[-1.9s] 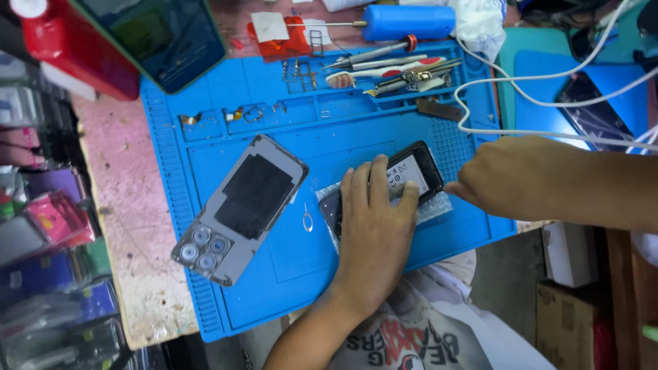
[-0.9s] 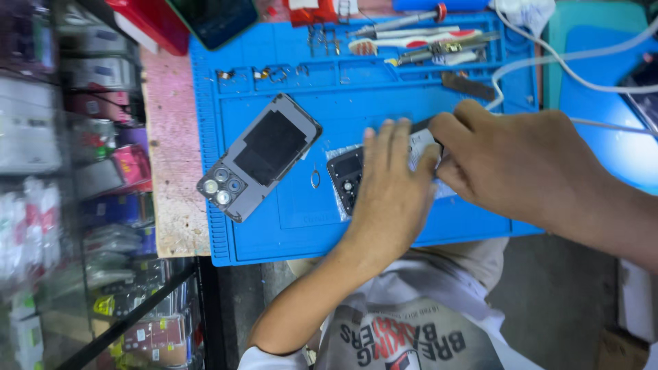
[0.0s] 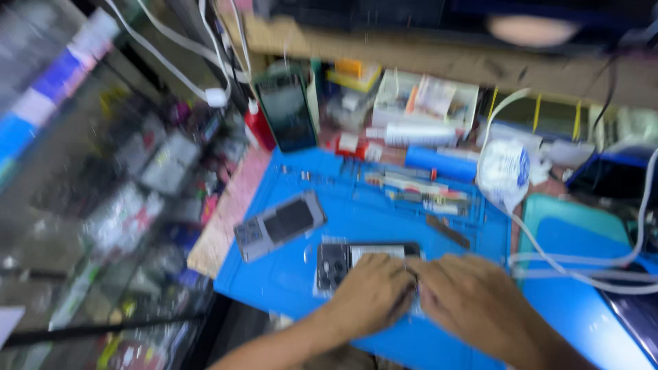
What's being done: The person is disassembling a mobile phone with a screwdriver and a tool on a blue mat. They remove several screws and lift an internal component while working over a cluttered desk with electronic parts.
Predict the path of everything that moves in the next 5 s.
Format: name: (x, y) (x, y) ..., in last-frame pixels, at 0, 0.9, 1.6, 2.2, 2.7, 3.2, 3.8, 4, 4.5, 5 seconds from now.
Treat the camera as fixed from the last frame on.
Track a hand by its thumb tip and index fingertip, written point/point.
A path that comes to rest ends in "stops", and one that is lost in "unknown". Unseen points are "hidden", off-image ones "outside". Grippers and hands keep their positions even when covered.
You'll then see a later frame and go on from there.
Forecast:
small blue precision screwdriver: hidden (422, 282) (428, 276) (434, 270) (425, 277) (427, 272) (427, 276) (424, 275) (414, 283) (414, 288)
left hand: (412, 297)/(410, 282) (404, 291)/(402, 280) (378, 189)/(382, 176) (376, 292)/(391, 272) (377, 293)/(390, 273) (377, 293)/(392, 272) (376, 292)/(390, 272) (375, 293)/(388, 273) (377, 296)/(391, 276) (387, 297)/(394, 274)
right hand: (425, 292)/(412, 263) (429, 295)/(428, 281) (441, 248)/(451, 237) (419, 277)/(436, 262) (418, 286)/(433, 279) (417, 276)/(435, 271) (420, 282)/(436, 278) (420, 283)/(439, 280) (420, 298)/(433, 291) (409, 304)/(434, 299)

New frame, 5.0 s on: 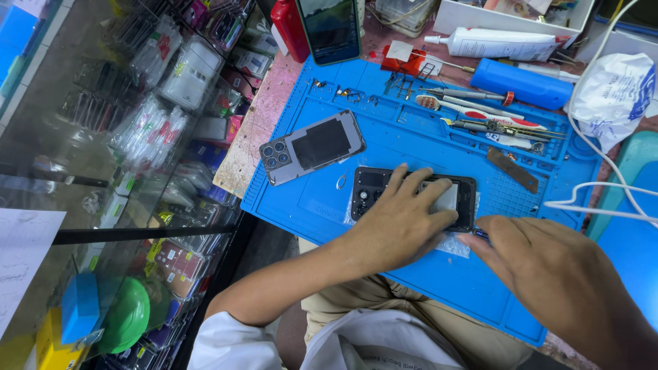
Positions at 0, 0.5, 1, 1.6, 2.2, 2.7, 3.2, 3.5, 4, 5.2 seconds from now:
small blue precision screwdriver: (480, 234) (477, 233) (477, 231) (481, 231) (486, 231) (502, 232) (497, 244) (516, 254) (508, 251) hidden
left hand: (442, 239)/(454, 215) (476, 245)/(486, 222) (476, 244)/(473, 227) (479, 247)/(473, 229) (470, 237)/(480, 213) (437, 223)/(436, 173) (422, 219)/(425, 174) (420, 217)/(424, 171) (422, 218)/(426, 174) (449, 226)/(458, 210)
right hand: (471, 251)/(505, 249) (480, 250)/(501, 248) (482, 252)/(494, 240) (480, 244)/(499, 238) (496, 250)/(496, 234) (505, 240)/(513, 257) (539, 279)/(504, 243) (519, 258)/(519, 260) (510, 267)/(535, 266) (429, 202)/(447, 200)

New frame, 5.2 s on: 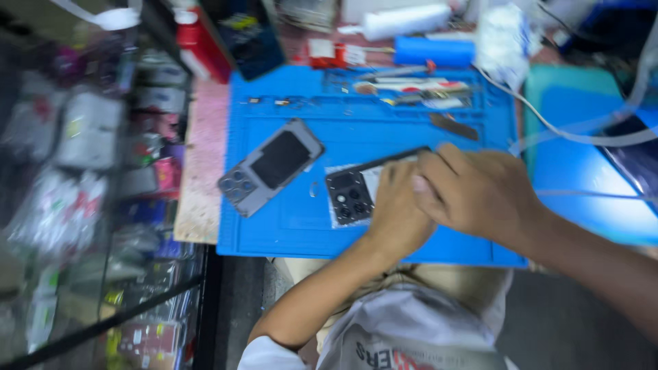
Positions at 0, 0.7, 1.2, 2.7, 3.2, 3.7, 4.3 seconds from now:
black phone with exposed battery: (380, 187) (380, 187) (380, 187) (380, 187) (380, 193) (376, 200) (398, 208)
left hand: (437, 197)/(441, 181) (442, 207)/(438, 190) (432, 201)/(439, 172) (428, 90)/(439, 51) (392, 216)/(390, 168) (355, 194)/(357, 191) (412, 239)/(401, 180)
right hand: (418, 180)/(435, 174) (453, 197)/(451, 172) (452, 189)/(469, 166) (485, 158)/(502, 145) (475, 159)/(496, 150) (477, 160)/(496, 148) (441, 180)/(459, 163)

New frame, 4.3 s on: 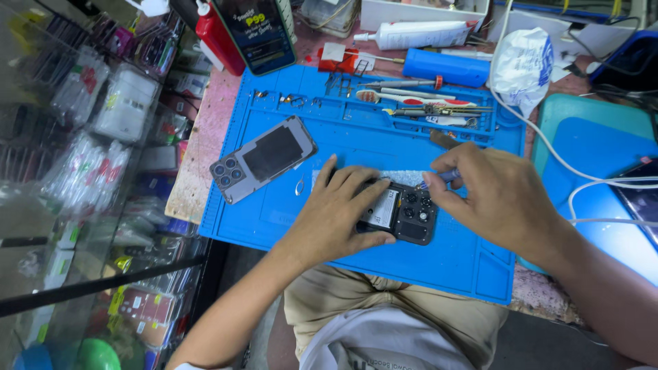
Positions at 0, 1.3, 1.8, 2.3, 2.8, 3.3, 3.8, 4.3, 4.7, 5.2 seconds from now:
small blue precision screwdriver: (442, 179) (419, 182) (410, 184) (409, 181) (418, 178) (420, 183) (422, 187) (418, 188) (419, 187) (436, 183)
left hand: (392, 244)/(387, 180) (415, 199)/(408, 183) (420, 196)/(418, 185) (408, 199)/(408, 179) (386, 247)/(388, 181) (378, 237)/(394, 165) (404, 242)/(404, 193) (408, 201)/(404, 190) (404, 198)/(403, 189) (407, 191)/(405, 190)
right hand: (425, 184)/(445, 168) (417, 184)/(411, 160) (410, 179)/(409, 167) (406, 179)/(404, 154) (416, 183)/(409, 161) (407, 184)/(406, 165) (419, 181)/(423, 169) (420, 182)/(411, 162) (422, 180)/(422, 170) (445, 191)/(455, 178)

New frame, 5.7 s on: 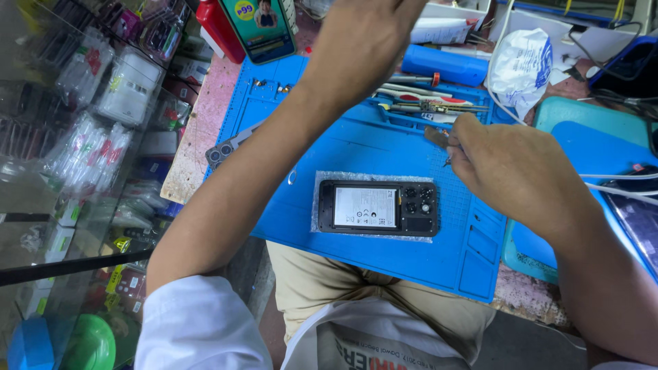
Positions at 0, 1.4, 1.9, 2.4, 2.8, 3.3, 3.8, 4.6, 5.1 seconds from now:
small blue precision screwdriver: (450, 159) hidden (398, 188) (400, 182) (401, 177) (403, 170) (410, 175) (434, 158) hidden
left hand: (402, 39)/(420, 7) (372, 233)/(384, 192) (371, 234)/(382, 191) (391, 217)/(394, 174) (402, 184)/(387, 173) (379, 224)/(372, 167) (381, 226)/(375, 170) (393, 191)/(388, 182) (320, 24)/(327, 1)
right hand: (451, 154)/(472, 143) (399, 184)/(417, 167) (401, 199)/(409, 187) (397, 172)/(420, 170) (402, 163)/(396, 133) (400, 176)/(402, 150) (400, 173)/(408, 150) (438, 161)/(449, 152) (446, 151)/(460, 146)

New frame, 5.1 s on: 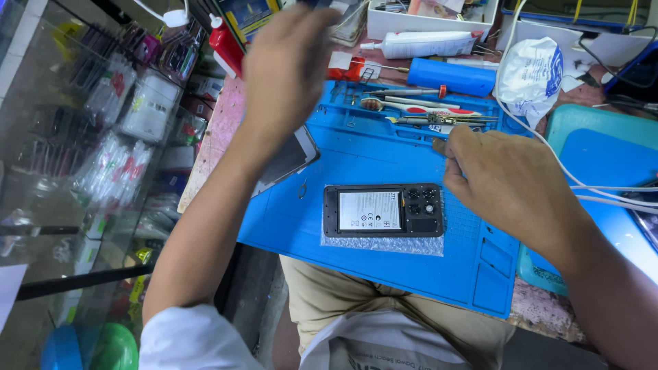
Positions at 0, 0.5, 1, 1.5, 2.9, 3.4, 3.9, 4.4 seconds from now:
small blue precision screwdriver: hidden hidden hidden (454, 158) (404, 219) (410, 211) (405, 212) (405, 219)
left hand: (321, 41)/(328, 19) (279, 36)/(222, 25) (276, 16)/(229, 24) (284, 82)/(278, 75) (384, 244)/(381, 198) (282, 23)/(209, 17) (264, 21)/(198, 12) (406, 231)/(401, 212)
right hand: (451, 162)/(466, 157) (443, 161)/(453, 156) (446, 161)/(454, 154) (449, 162)/(457, 148) (401, 232)/(412, 213) (405, 218)/(418, 201) (407, 215)/(413, 204) (408, 231)/(406, 209)

